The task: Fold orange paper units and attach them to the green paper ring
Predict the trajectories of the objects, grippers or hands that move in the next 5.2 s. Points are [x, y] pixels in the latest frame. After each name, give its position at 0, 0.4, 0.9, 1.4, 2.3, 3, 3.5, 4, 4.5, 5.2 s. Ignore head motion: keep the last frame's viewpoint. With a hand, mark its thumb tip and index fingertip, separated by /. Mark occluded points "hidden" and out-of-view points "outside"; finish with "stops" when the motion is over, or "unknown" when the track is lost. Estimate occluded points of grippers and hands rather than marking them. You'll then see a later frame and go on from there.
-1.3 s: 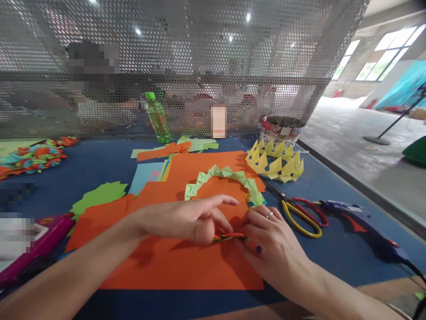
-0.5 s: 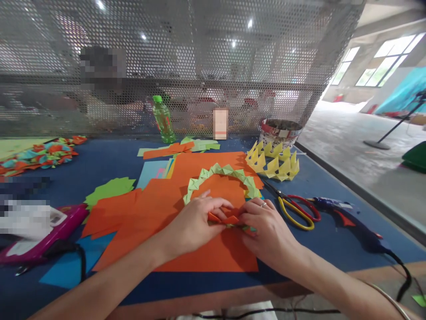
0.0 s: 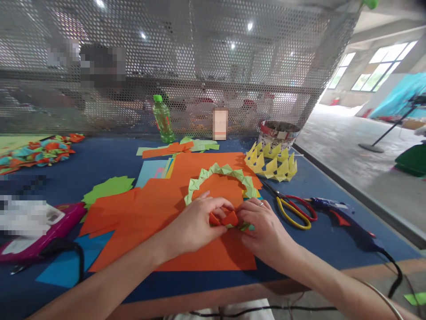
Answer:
green paper ring: [222, 196] [221, 196] [218, 198] [216, 197] stops
folded orange paper unit: [224, 219] [226, 219] [224, 220] [223, 221] [221, 217] [215, 221] [214, 221] [215, 222] [219, 219] [219, 221]
blue hot glue gun: [346, 220] [346, 220] [346, 220] [346, 220] [346, 220] [343, 213] [322, 210] [293, 207] [253, 201] [254, 205]
left hand: [224, 230]/[234, 213] [223, 228]/[235, 213] [222, 228]/[231, 217] [224, 230]/[221, 232] [221, 227]/[212, 232] [221, 227]/[213, 230] [222, 226]/[213, 230] [225, 228]/[217, 233] [222, 231]/[209, 230] [231, 233]/[216, 236]
right hand: [237, 229]/[239, 231] [240, 229]/[238, 232] [238, 231]/[236, 237] [248, 233]/[238, 236] [226, 215]/[234, 216] [343, 216]/[351, 222] unknown

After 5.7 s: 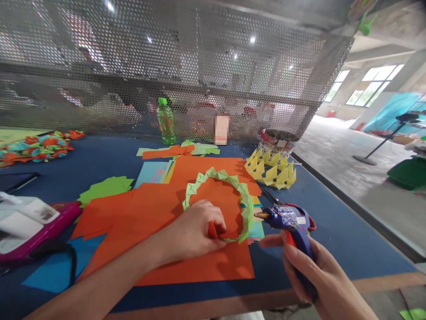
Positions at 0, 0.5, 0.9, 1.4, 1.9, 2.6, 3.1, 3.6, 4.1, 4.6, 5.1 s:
folded orange paper unit: [214, 230] [215, 231] [219, 228] [224, 225] [226, 225] [225, 225] [226, 225] [226, 225] [226, 225] [226, 225] [223, 228]
blue hot glue gun: [293, 227] [311, 230] [312, 239] [299, 241] [281, 236] [276, 238] [276, 238] [275, 239] [278, 241] [314, 241] [357, 205]
left hand: [225, 245]/[219, 241] [204, 245]/[213, 220] [222, 263]/[234, 253] [217, 242]/[232, 236] [216, 240]/[231, 230] [217, 240]/[233, 229] [216, 240]/[233, 230] [215, 240]/[233, 230] [216, 240]/[233, 230] [216, 239]/[232, 230] [213, 240]/[231, 209]
right hand: [282, 240]/[271, 247] [301, 241]/[283, 244] [300, 251]/[284, 250] [282, 257]/[278, 251] [275, 246]/[282, 243] [276, 248]/[278, 248] [280, 252]/[282, 253] [281, 252]/[281, 254] [281, 255]/[282, 257] [301, 255]/[312, 260] [354, 209]/[362, 223]

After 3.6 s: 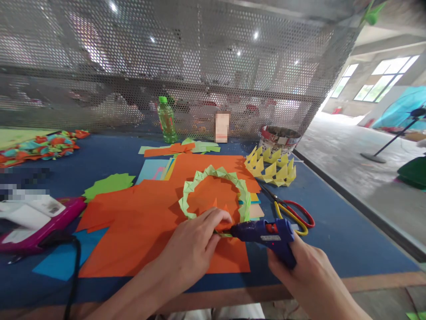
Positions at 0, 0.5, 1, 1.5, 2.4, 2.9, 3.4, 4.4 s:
blue hot glue gun: [270, 235] [273, 237] [308, 236] [357, 202] [339, 206] [352, 217] stops
left hand: [211, 235]/[229, 225] [212, 234]/[229, 225] [212, 234]/[228, 226] [209, 235]/[227, 205] [210, 235]/[228, 207] [210, 237]/[230, 207] [214, 233]/[231, 210] [215, 234]/[231, 213]
right hand: [277, 248]/[276, 250] [277, 251]/[277, 252] [296, 251]/[307, 256] [355, 206]/[363, 220] [328, 208]/[336, 201] [231, 240]/[227, 232] [229, 236]/[231, 241] [231, 238]/[228, 239]

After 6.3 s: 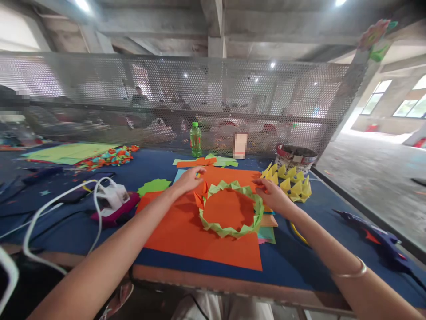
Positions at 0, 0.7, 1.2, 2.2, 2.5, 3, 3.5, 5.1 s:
green paper ring: [230, 209] [231, 209] [232, 184] [231, 182] [236, 185] [234, 182] [234, 179] [236, 176]
folded orange paper unit: [200, 195] [205, 194] [210, 169] [212, 168] [212, 170] [214, 171] [215, 171] [224, 171]
left hand: [209, 176]/[208, 172] [206, 208]/[194, 219] [210, 184]/[207, 182] [215, 184]/[215, 179] [217, 188]/[217, 183] unknown
right hand: [253, 188]/[253, 183] [253, 200]/[254, 197] [254, 180]/[256, 176] [247, 175]/[249, 171] [252, 177]/[255, 172] [250, 174]/[252, 169] [232, 197]/[233, 186] [239, 184]/[240, 177]

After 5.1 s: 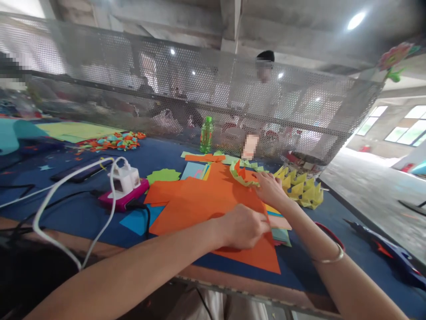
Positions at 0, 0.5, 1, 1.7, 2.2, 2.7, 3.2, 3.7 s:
stack of small orange paper squares: [163, 193] [163, 193] [170, 192] [179, 159] [236, 207] [244, 219] [249, 218] [250, 212]
large orange paper sheet: [210, 213] [210, 213] [210, 213] [210, 213] [210, 213] [210, 213] [229, 240] [230, 239]
left hand: [261, 232]/[265, 233] [218, 196]/[217, 191] [162, 212]/[179, 191] [169, 165]/[168, 163] [223, 212]/[235, 206] [222, 222]/[242, 209] [235, 221]/[245, 211] [230, 217]/[245, 209]
right hand: [252, 183]/[252, 176] [272, 223]/[262, 226] [268, 235]/[256, 231] [256, 245]/[240, 230] [274, 262]/[258, 243] [278, 277]/[260, 256] [283, 245]/[274, 254] [294, 244]/[284, 249]

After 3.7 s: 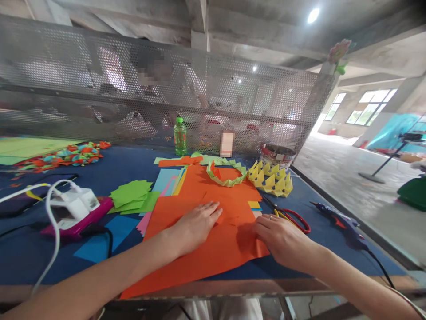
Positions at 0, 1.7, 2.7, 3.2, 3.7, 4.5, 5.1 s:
yellow paper crown: [270, 179] hidden [278, 145] stops
stack of small orange paper squares: [225, 213] [224, 213] [221, 207] [221, 196] stops
single orange paper square: hidden hidden [231, 242] [226, 253] [226, 235] [221, 226] [221, 224]
large orange paper sheet: [205, 246] [201, 217] stops
left hand: [206, 222]/[222, 211] [206, 234]/[222, 220] [219, 244]/[235, 237] [218, 257]/[233, 248] [214, 235]/[225, 234] [212, 229]/[217, 239] [204, 228]/[215, 225]

